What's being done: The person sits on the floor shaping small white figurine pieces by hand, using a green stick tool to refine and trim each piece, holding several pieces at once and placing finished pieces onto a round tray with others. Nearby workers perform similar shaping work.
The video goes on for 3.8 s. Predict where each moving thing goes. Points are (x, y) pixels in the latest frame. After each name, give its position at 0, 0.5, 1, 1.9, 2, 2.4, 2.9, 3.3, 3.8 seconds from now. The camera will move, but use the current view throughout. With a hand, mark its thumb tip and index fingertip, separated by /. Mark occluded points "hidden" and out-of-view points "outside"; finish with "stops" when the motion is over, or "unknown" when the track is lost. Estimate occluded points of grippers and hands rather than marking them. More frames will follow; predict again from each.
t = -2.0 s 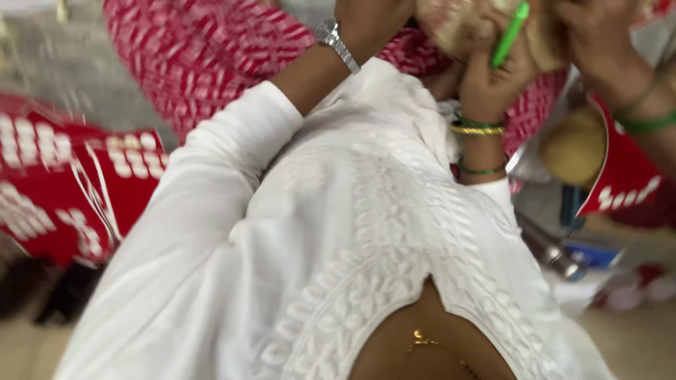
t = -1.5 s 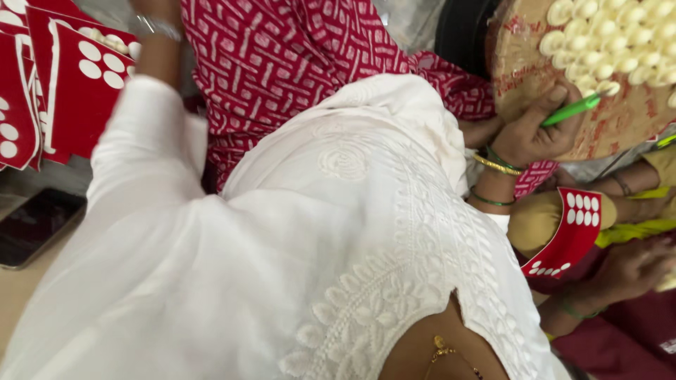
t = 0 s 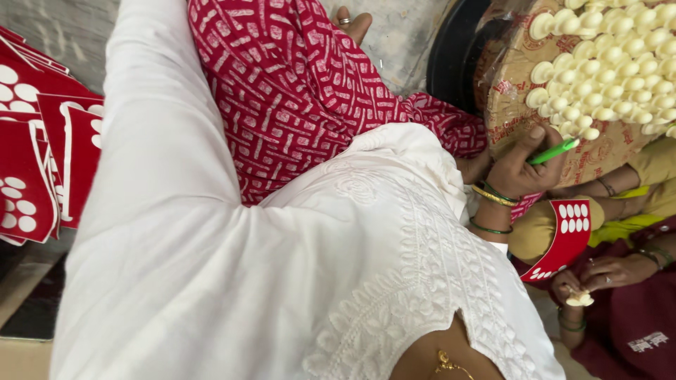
green craft knife: (555, 152) (541, 150) (507, 140) (454, 195) (454, 196) (463, 193) (456, 185) (445, 166) (430, 142)
handful of white chess pieces: hidden hidden (267, 3) (401, 152) (400, 149) (405, 161) (393, 129) (392, 122) (381, 112)
right hand: (539, 130)/(540, 126) (528, 127)/(526, 126) (497, 123)/(501, 118) (433, 174)/(440, 171) (431, 175)/(440, 173) (458, 172)/(446, 175) (448, 161)/(437, 170) (439, 140)/(434, 159) (428, 157)/(439, 139)

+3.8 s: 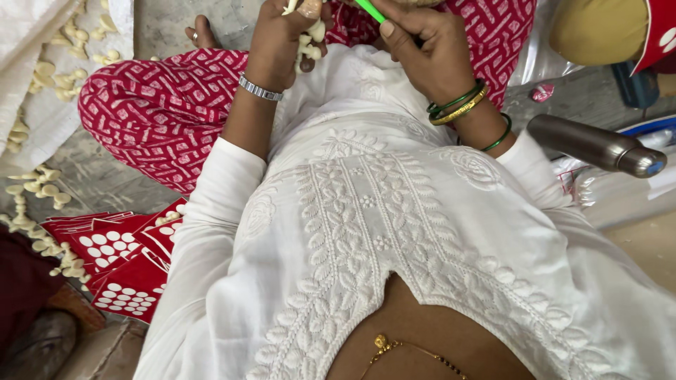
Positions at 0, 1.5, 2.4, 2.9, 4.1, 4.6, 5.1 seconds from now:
green craft knife: (370, 9) outside outside outside (432, 13) (410, 12) (392, 11)
handful of white chess pieces: (309, 35) (317, 25) (355, 19) (365, 36) (357, 60) (332, 28) (333, 17)
left hand: (316, 0)/(322, 14) outside/(332, 9) (369, 35)/(373, 12) (382, 51)/(382, 49) (368, 47)/(382, 34) (343, 12)/(343, 13) (340, 9)/(339, 3)
right hand: (384, 27)/outside (403, 36)/(392, 33) (404, 3)/outside (371, 2)/outside (400, 25)/(389, 22) (418, 5)/(408, 23) (405, 36)/(398, 2)

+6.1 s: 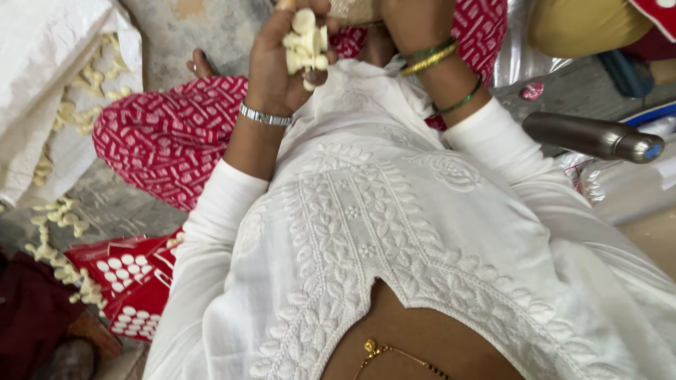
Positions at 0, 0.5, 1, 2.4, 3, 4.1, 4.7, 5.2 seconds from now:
green craft knife: (364, 29) (374, 32) hidden (345, 19) (342, 19) stops
handful of white chess pieces: (306, 46) (315, 59) (321, 59) (299, 49) (299, 46) (296, 41) (300, 38) (298, 47)
left hand: (287, 1)/(323, 12) (294, 14)/(326, 32) (322, 34)/(332, 38) (296, 13)/(306, 35) (294, 9)/(306, 32) (300, 15)/(303, 32) (301, 25)/(305, 31) (300, 13)/(307, 38)

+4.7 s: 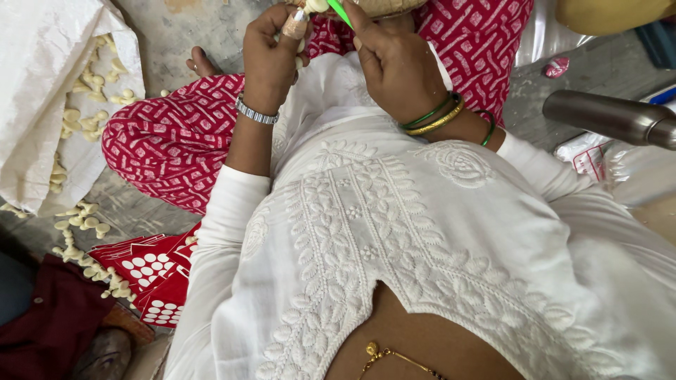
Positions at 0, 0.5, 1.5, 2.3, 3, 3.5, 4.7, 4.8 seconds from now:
green craft knife: (340, 13) (338, 14) (349, 15) (360, 3) (354, 23) outside (324, 19) (327, 16)
handful of white chess pieces: (300, 32) (299, 43) (300, 49) (304, 42) (326, 61) (305, 53) (320, 60) (318, 57)
left hand: (300, 18)/(305, 23) (299, 7)/(307, 32) (296, 22)/(308, 29) (303, 17)/(313, 21) (339, 46)/(341, 51) (305, 24)/outside (309, 17)/(320, 10) (300, 12)/(318, 9)
right hand: (365, 44)/outside (366, 47)/(348, 11) (368, 40)/outside (347, 24)/outside (354, 62)/(357, 44) outside (319, 52)/(314, 12) (323, 44)/(321, 5)

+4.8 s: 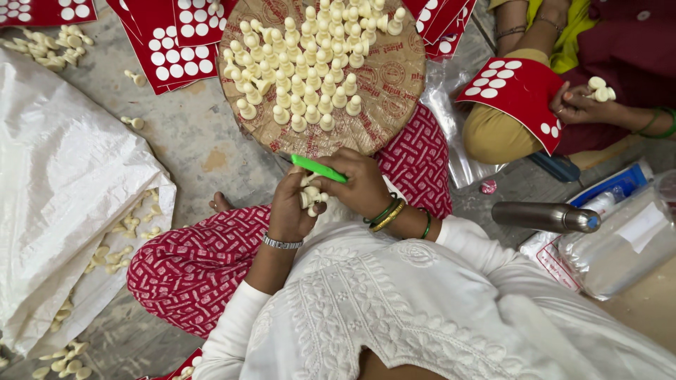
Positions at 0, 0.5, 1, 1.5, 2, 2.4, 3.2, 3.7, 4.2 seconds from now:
green craft knife: (318, 169) (329, 154) (339, 150) (338, 147) (338, 144) (336, 146) (326, 149) (340, 144) (334, 161)
handful of white chess pieces: (312, 195) (309, 195) (312, 197) (313, 197) (309, 193) (308, 203) (300, 201) (303, 192) (285, 181)
left hand: (299, 167)/(312, 165) (313, 182)/(314, 175) (320, 181)/(319, 177) (325, 189)/(324, 182) (322, 188)/(321, 180) (314, 187)/(319, 182) (308, 185)/(312, 180) (321, 187)/(317, 174) (297, 166)/(296, 169)
right hand: (316, 186)/(314, 163) (323, 178)/(316, 166) (328, 186)/(332, 164) (335, 180)/(332, 174) (334, 171)/(326, 171) (332, 173)/(324, 167) (321, 183)/(322, 176) (329, 165)/(329, 165) (342, 168)/(331, 154)

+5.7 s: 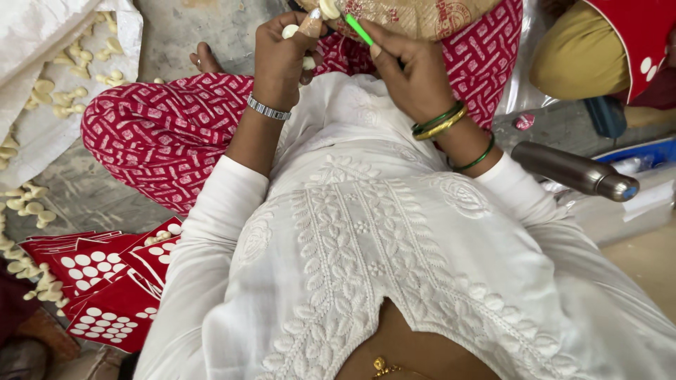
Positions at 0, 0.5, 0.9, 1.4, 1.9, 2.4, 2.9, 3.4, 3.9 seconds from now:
green craft knife: (360, 31) (359, 24) (365, 19) (382, 27) (368, 36) (365, 40) (365, 37) (380, 29) outside
handful of white chess pieces: (300, 44) (305, 38) (307, 45) (309, 55) (307, 51) (306, 51) (306, 49) (306, 46) (319, 59)
right hand: (371, 49)/(361, 20) (375, 43)/(363, 13) (378, 34)/(366, 8) (389, 40)/(383, 12) (380, 52)/(369, 22) (382, 62)/(368, 34) (382, 57)/(368, 32) (373, 41)/(365, 8) (370, 23)/outside

